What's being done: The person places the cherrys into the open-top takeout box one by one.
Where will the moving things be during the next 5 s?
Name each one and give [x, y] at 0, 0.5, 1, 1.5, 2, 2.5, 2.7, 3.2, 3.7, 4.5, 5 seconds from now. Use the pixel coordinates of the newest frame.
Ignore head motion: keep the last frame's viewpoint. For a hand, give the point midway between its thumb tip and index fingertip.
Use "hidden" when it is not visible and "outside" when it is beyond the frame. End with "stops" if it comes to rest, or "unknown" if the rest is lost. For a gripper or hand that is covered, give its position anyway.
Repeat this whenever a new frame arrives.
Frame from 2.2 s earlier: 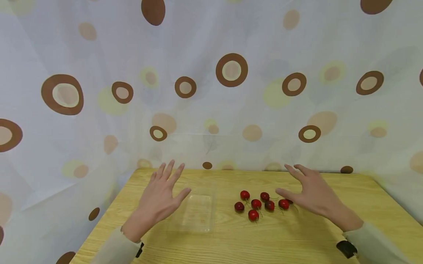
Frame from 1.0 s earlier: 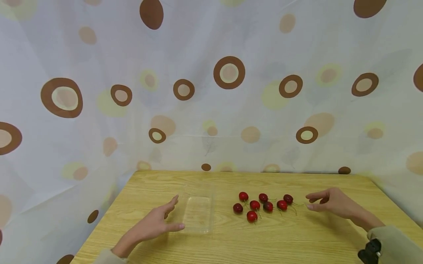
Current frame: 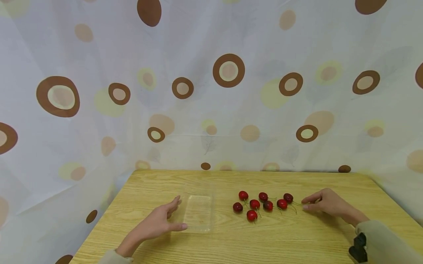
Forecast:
dark red cherry: [288, 198] [288, 198] [289, 198] [289, 197] [280, 191] [255, 187] [243, 186] [219, 186] [207, 189] [197, 191] [194, 192]
right hand: [304, 200] [303, 200] [304, 201] [306, 198] [297, 191] [273, 187] [261, 185] [238, 185] [226, 186] [214, 187] [211, 188]

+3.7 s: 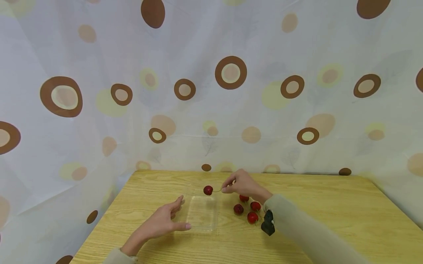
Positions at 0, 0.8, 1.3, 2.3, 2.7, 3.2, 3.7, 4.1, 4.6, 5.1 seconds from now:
dark red cherry: [208, 190] [198, 192] [195, 193] [200, 198] stops
right hand: [227, 188] [215, 189] [212, 189] [217, 182] [248, 173] [290, 190] [297, 201] [296, 204] stops

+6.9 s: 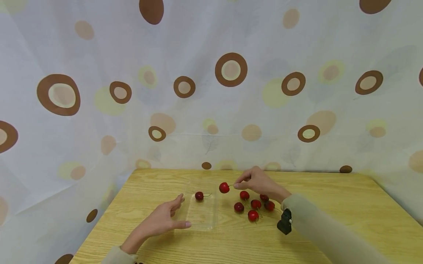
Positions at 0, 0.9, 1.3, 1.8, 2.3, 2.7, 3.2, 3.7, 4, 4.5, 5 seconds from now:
bright red cherry: [224, 188] [200, 192] [197, 194] [195, 196] [195, 199] stops
right hand: [239, 184] [215, 187] [212, 189] [209, 191] [207, 192] [219, 181] [261, 180] [283, 192] [281, 193] [278, 195] [276, 196]

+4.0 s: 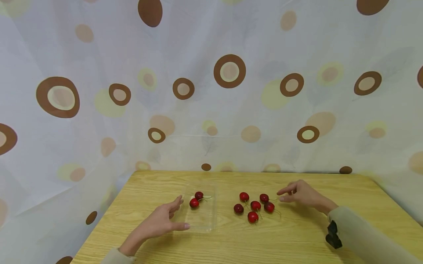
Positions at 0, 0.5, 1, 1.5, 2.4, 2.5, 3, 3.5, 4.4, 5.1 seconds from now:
dark red cherry: [264, 198] [264, 198] [264, 198] [265, 195] [245, 188] [241, 187] [219, 186] [205, 191] [199, 199] [207, 209]
right hand: [280, 194] [277, 197] [276, 198] [276, 196] [258, 186] [255, 186] [234, 185] [220, 188] [213, 195] [217, 188]

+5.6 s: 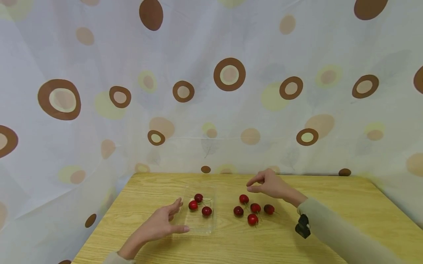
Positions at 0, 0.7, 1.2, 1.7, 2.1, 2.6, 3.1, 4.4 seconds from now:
right hand: [250, 186] [280, 208] [284, 215] [280, 214] [280, 212] [282, 208] [283, 209] [280, 203]

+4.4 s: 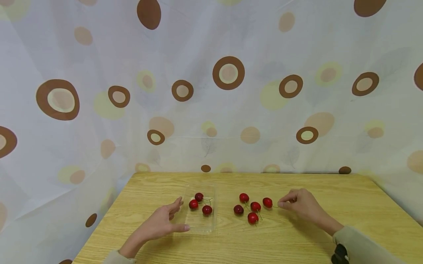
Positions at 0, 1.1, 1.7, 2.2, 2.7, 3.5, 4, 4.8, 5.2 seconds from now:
red cherry with dark patch: [267, 202] [224, 193] [202, 197] [195, 201] [197, 206] [191, 216] stops
right hand: [280, 201] [239, 191] [215, 193] [208, 197] [207, 198] [249, 191] [267, 209] [264, 215] [263, 217]

